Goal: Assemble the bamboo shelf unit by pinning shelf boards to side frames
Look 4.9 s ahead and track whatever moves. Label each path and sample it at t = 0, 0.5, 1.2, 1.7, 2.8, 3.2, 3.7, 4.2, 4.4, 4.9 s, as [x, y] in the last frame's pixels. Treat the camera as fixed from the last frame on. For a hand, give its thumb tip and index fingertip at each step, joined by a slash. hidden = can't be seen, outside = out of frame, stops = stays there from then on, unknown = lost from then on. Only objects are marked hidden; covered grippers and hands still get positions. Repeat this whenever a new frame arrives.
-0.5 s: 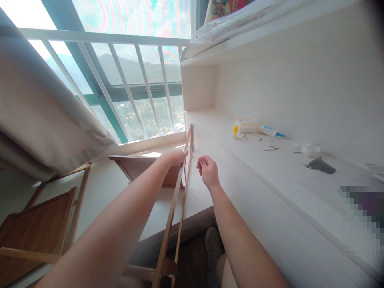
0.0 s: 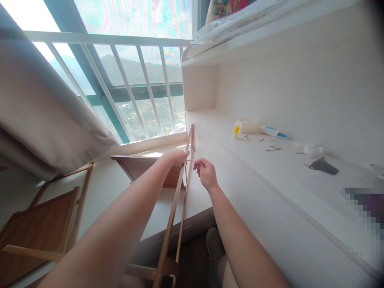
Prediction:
bamboo side frame with attached shelf boards: [179, 200] [179, 200] [179, 200] [175, 213] [177, 209] stops
left hand: [190, 151]/[185, 165] [190, 151]/[185, 166] [189, 150]/[182, 157] [185, 203]/[178, 191] [185, 205]/[180, 191] [187, 207]/[181, 191] [187, 209]/[180, 189] [186, 209]/[180, 190] [186, 208]/[180, 190] [185, 205]/[179, 189]

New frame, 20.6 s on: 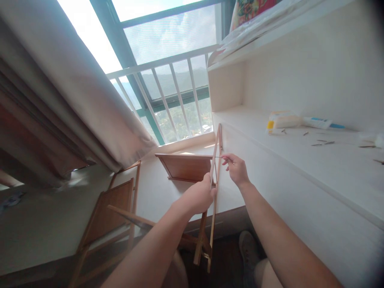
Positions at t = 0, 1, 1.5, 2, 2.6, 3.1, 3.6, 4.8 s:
right hand: [225, 158]/[221, 158] [222, 156]/[221, 161] [222, 155]/[220, 159] [223, 157]/[221, 158] [222, 156]/[223, 163] stops

